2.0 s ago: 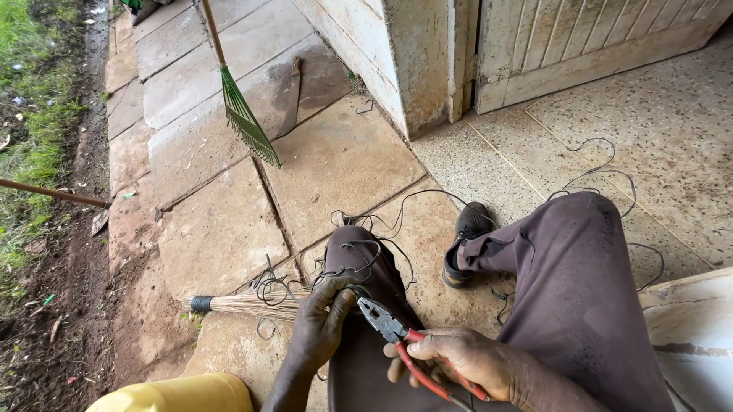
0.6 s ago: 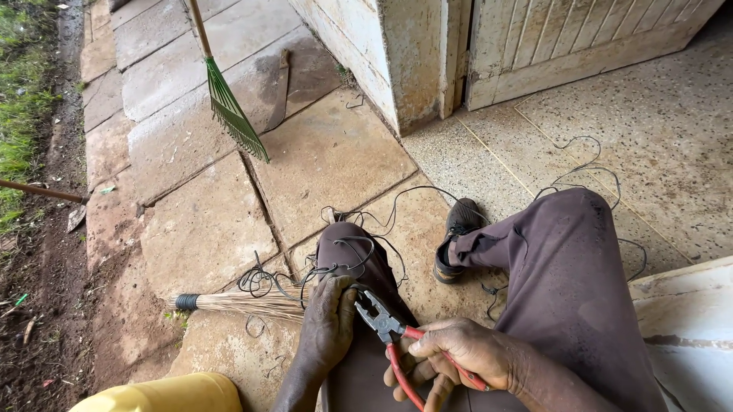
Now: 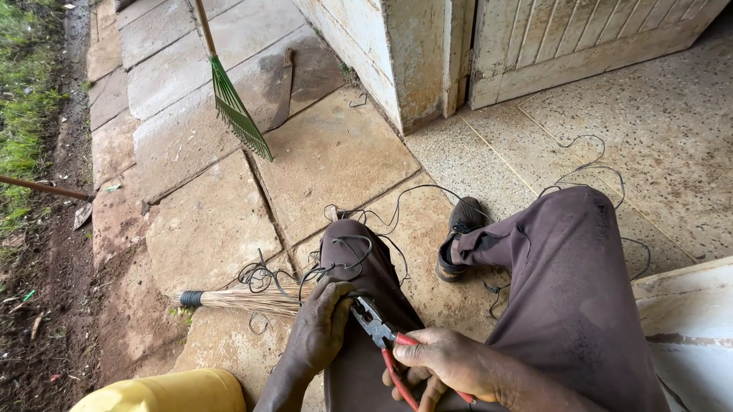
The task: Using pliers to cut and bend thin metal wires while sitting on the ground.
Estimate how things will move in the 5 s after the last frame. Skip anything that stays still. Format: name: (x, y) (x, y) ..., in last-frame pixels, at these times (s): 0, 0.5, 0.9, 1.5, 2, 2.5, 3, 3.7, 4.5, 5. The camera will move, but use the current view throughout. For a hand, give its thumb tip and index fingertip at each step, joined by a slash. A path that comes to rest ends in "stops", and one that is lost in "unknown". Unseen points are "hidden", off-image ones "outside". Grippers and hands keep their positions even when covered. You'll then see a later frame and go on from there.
red-handled pliers: (389, 340) (390, 334) (392, 345) (393, 343) (389, 339) (388, 338) (380, 331) (349, 316) (362, 325) (378, 338)
tangle of thin black wire: (337, 261) (336, 261) (329, 260) (331, 260) (334, 260) (333, 260) (332, 257) (311, 220) (303, 218) (292, 213)
left hand: (350, 301)/(355, 290) (354, 306)/(357, 296) (347, 302)/(353, 293) (348, 300)/(353, 291) (347, 302)/(355, 289) (347, 302)/(355, 291) (300, 276)/(299, 274) (289, 218)/(296, 232) (281, 208)/(291, 239) (280, 228)/(284, 240)
right hand: (400, 349)/(390, 363) (399, 341)/(392, 366) (406, 354)/(393, 363) (409, 354)/(393, 367) (402, 345)/(392, 365) (395, 344)/(382, 362) (380, 344)/(374, 361) (348, 331)/(341, 343) (372, 355)/(373, 363) (401, 376)/(378, 370)

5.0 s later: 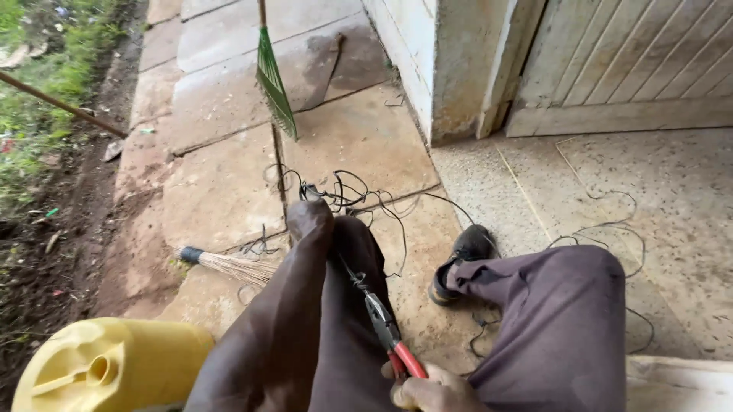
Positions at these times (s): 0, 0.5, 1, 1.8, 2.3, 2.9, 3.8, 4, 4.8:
red-handled pliers: (394, 344) (408, 345) (416, 347) (419, 343) (417, 346) (413, 337) (405, 337) (404, 338) (394, 307)
tangle of thin black wire: (336, 197) (338, 216) (349, 221) (346, 228) (349, 221) (335, 233) (343, 255) (346, 255) (372, 209)
left hand: (318, 207)/(319, 219) (329, 227)/(340, 235) (362, 256)/(361, 263) (354, 257)/(349, 257) (360, 253)/(354, 276) (334, 250)/(340, 259) (348, 245)/(340, 276) (354, 246)/(342, 258) (346, 192)/(353, 204)
right hand: (409, 390)/(386, 375) (426, 384)/(418, 350) (434, 385)/(432, 345) (439, 377)/(434, 344) (433, 380)/(433, 341) (427, 368)/(426, 337) (424, 364)/(422, 335) (425, 359)/(424, 336) (412, 324)/(414, 312)

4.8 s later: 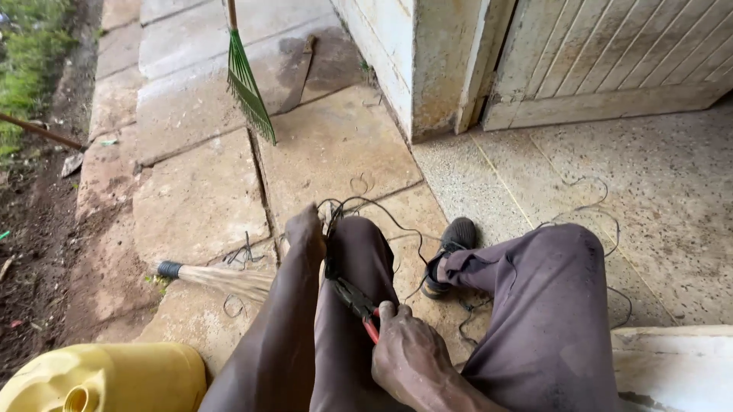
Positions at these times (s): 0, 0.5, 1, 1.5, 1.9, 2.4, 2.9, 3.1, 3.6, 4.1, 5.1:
red-handled pliers: (366, 317) (358, 321) (361, 318) (387, 347) (383, 343) (370, 329) (504, 322) (554, 320) (418, 321) (415, 299) (392, 310)
tangle of thin black wire: (337, 220) (338, 214) (337, 222) (326, 219) (332, 233) (329, 209) (332, 201) (316, 214) (324, 222) (318, 229) (318, 238)
left hand: (310, 204)/(318, 215) (314, 195)/(314, 224) (313, 245)/(296, 222) (299, 205)/(310, 223) (322, 224)/(326, 234) (316, 202)/(323, 231) (303, 187)/(301, 206) (311, 195)/(297, 193) (304, 224)/(318, 230) (321, 247)/(318, 240) (327, 249)/(330, 241)
right hand: (386, 332)/(387, 319) (364, 332)/(380, 332) (368, 357)/(355, 351) (390, 382)/(389, 372) (393, 371)/(397, 354) (375, 373)/(369, 369) (473, 351)/(458, 334) (562, 353)/(542, 321) (433, 360)/(409, 338) (412, 331)/(404, 316) (378, 334)/(374, 317)

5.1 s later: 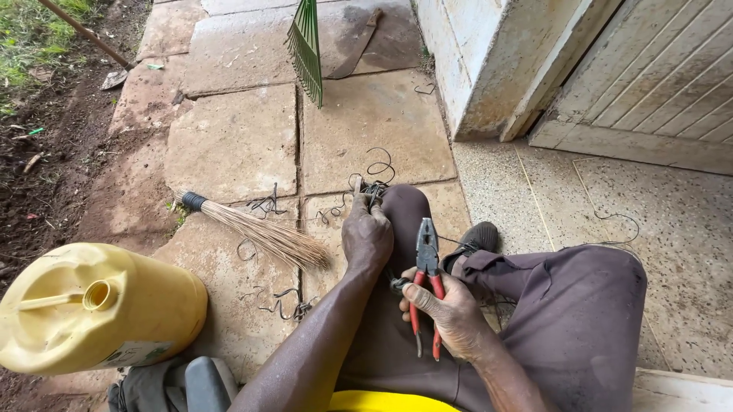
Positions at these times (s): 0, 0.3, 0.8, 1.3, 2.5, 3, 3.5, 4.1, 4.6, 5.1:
red-handled pliers: (427, 275) (434, 274) (456, 276) (470, 283) (432, 266) (438, 283) (453, 309) (455, 310) (440, 320) (444, 310)
tangle of thin black wire: (371, 192) (370, 196) (360, 226) (380, 229) (375, 227) (368, 227) (366, 238) (359, 261) (358, 264) (355, 275)
left hand: (375, 206)/(376, 200) (386, 208)/(382, 204) (421, 295)/(429, 262) (424, 284)/(425, 256) (409, 269)/(416, 237) (427, 281)/(428, 248) (443, 308)/(426, 298) (427, 323)/(436, 277) (428, 321)/(419, 293) (432, 306)/(422, 281)
right hand: (411, 292)/(406, 278) (421, 284)/(416, 277) (445, 275)/(436, 280) (458, 313)/(445, 280) (430, 281)/(459, 242) (427, 289)/(446, 256) (439, 310)/(445, 297) (440, 309)/(447, 304) (422, 324)/(429, 332) (433, 319)/(436, 323)

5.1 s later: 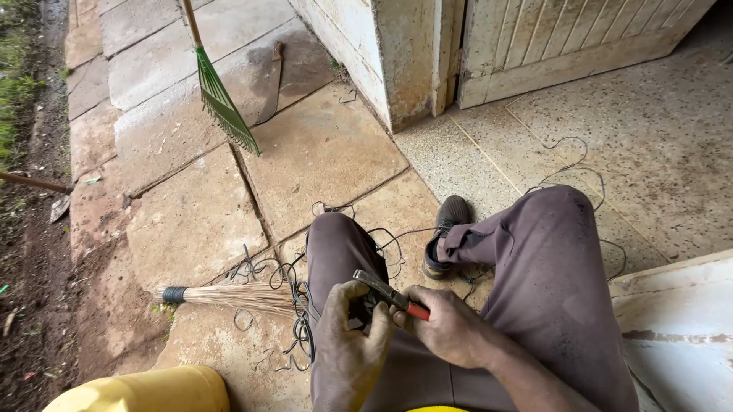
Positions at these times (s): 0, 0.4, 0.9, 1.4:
tangle of thin black wire: (304, 311) (306, 292) (307, 305) (308, 289)
left hand: (384, 307)/(366, 289) (384, 333)/(377, 301) (394, 311)/(366, 288) (377, 291)/(360, 274)
right hand: (395, 316)/(402, 318) (408, 329)/(412, 331) (400, 321)/(410, 322) (394, 319)/(391, 307)

